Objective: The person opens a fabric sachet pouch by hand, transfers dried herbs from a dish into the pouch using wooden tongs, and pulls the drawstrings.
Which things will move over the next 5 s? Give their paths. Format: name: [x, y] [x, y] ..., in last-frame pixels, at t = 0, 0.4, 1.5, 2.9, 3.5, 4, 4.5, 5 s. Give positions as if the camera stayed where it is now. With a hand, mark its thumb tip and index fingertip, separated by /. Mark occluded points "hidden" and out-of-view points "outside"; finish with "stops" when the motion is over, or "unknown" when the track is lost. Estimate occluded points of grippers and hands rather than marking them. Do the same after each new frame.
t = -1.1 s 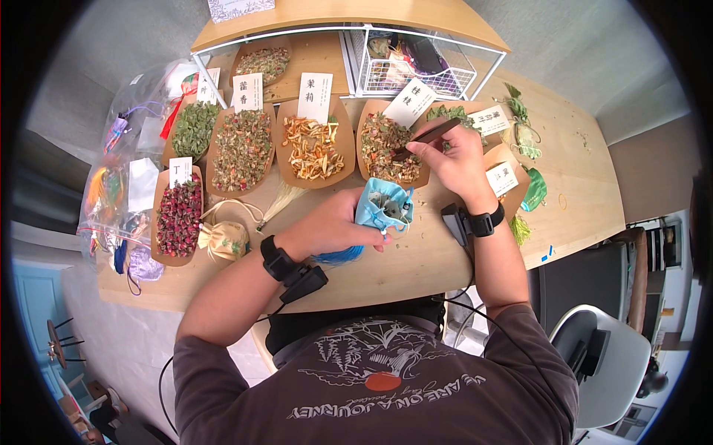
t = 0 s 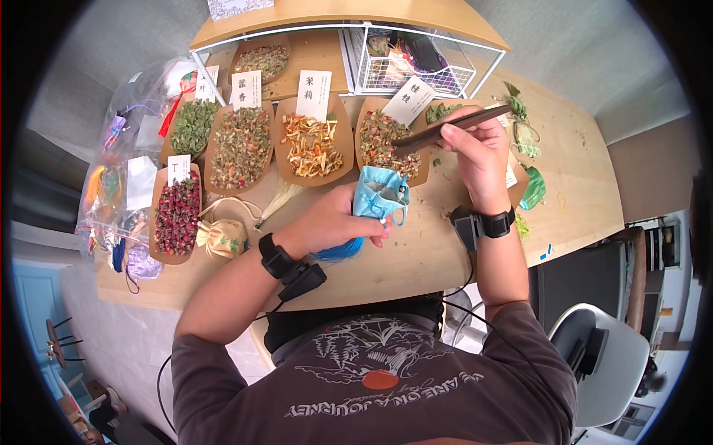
blue fabric sachet pouch: [380, 195] [386, 209] [386, 211] [385, 205] [379, 193] [387, 218] [387, 206] [383, 200]
dark wooden tongs: [449, 128] [425, 133] [420, 136] [413, 133] [444, 123] [435, 126] [413, 128] [403, 137]
left hand: [386, 228]/[393, 213] [387, 240]/[393, 214] [387, 244]/[393, 216] [386, 236]/[392, 215] [389, 228]/[393, 215] [386, 245]/[395, 216] [387, 240]/[398, 219] [384, 210]/[394, 194]
right hand: [441, 132]/[443, 121] [406, 145]/[412, 136] [406, 148]/[407, 141] [396, 143]/[403, 133] [431, 126]/[435, 119] [421, 131]/[426, 122] [414, 143]/[416, 129] [404, 205]/[394, 194]

